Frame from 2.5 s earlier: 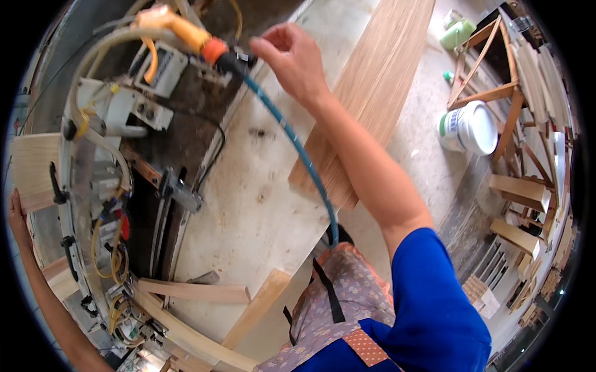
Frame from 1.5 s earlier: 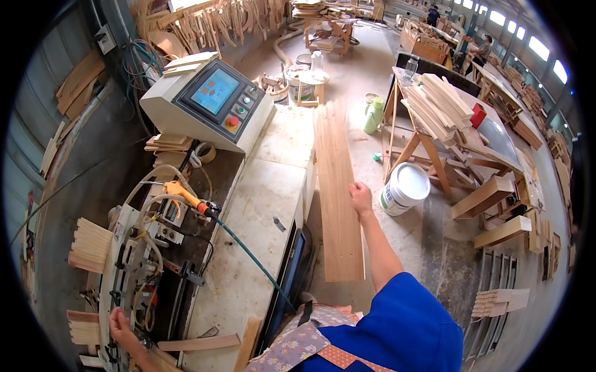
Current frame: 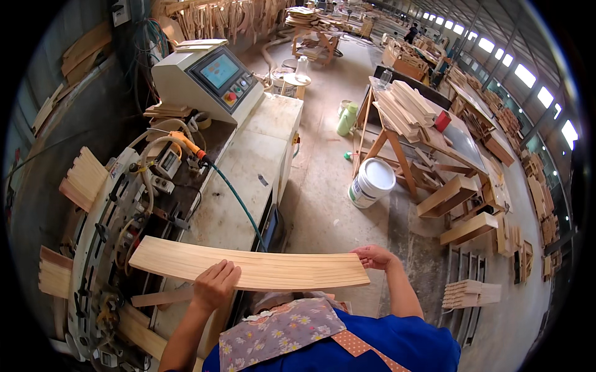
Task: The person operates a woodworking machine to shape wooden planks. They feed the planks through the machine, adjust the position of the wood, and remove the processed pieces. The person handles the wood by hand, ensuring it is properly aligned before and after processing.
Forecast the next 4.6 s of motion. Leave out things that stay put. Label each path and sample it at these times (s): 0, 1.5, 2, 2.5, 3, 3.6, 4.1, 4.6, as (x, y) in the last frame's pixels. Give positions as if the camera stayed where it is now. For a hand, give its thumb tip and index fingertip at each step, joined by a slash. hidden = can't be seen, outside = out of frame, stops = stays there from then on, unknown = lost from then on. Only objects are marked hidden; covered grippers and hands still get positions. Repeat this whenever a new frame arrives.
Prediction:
wide pale wooden plank: (251, 268) (237, 248) (236, 248) (239, 246) (229, 243) (228, 243) (225, 248) (225, 248)
narrow pinkish wood strip: (163, 298) (163, 298) (163, 298) (163, 298) (163, 298) (164, 282) (167, 263) (166, 261)
left hand: (232, 277)/(235, 268) (205, 244)/(189, 229) (199, 242)/(185, 228) (197, 241)/(185, 227) (194, 253)/(183, 238) (173, 285)/(174, 276) (164, 263)/(156, 254) (196, 274)/(166, 260)
right hand: (357, 250)/(349, 253) (284, 258)/(287, 264) (277, 258)/(282, 265) (274, 261)/(283, 259) (242, 284)/(222, 254) stops

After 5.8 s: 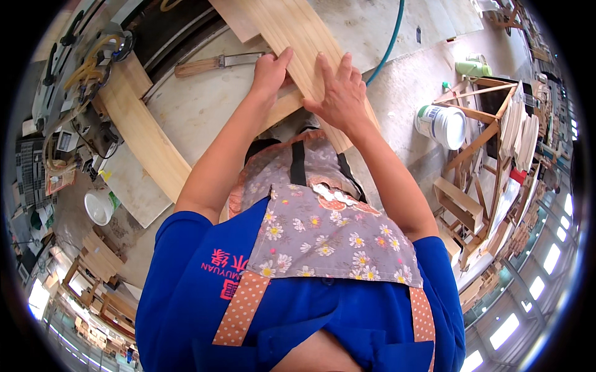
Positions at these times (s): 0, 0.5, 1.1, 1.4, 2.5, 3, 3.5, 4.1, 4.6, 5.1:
wide pale wooden plank: (303, 42) (301, 43) (295, 49) (291, 50) (297, 40) (292, 39) (293, 49) stops
left hand: (289, 48)/(293, 55) (279, 45)/(280, 49) (272, 49)/(274, 53) (272, 50)/(275, 55) (311, 51)/(280, 21) (313, 55)/(281, 25) (302, 51)/(274, 21) (236, 86)/(212, 73) (215, 118)/(191, 109) (216, 117)/(190, 110)
right hand: (309, 101)/(322, 56) (323, 85)/(334, 51) outside outside outside outside (392, 11)/(406, 2) (373, 21)/(396, 17) stops

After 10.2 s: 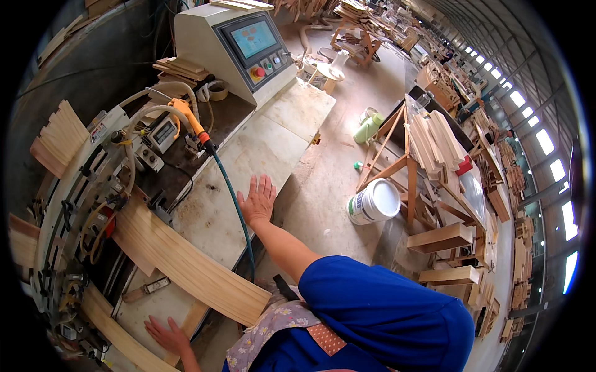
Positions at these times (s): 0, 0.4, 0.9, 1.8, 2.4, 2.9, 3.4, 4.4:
left hand: (167, 321)/(149, 318) (167, 321)/(149, 318) (167, 321)/(149, 318) (167, 322)/(153, 322) (171, 323)/(167, 330) (175, 314)/(169, 320) (174, 310)/(163, 315) (170, 304)/(161, 308)

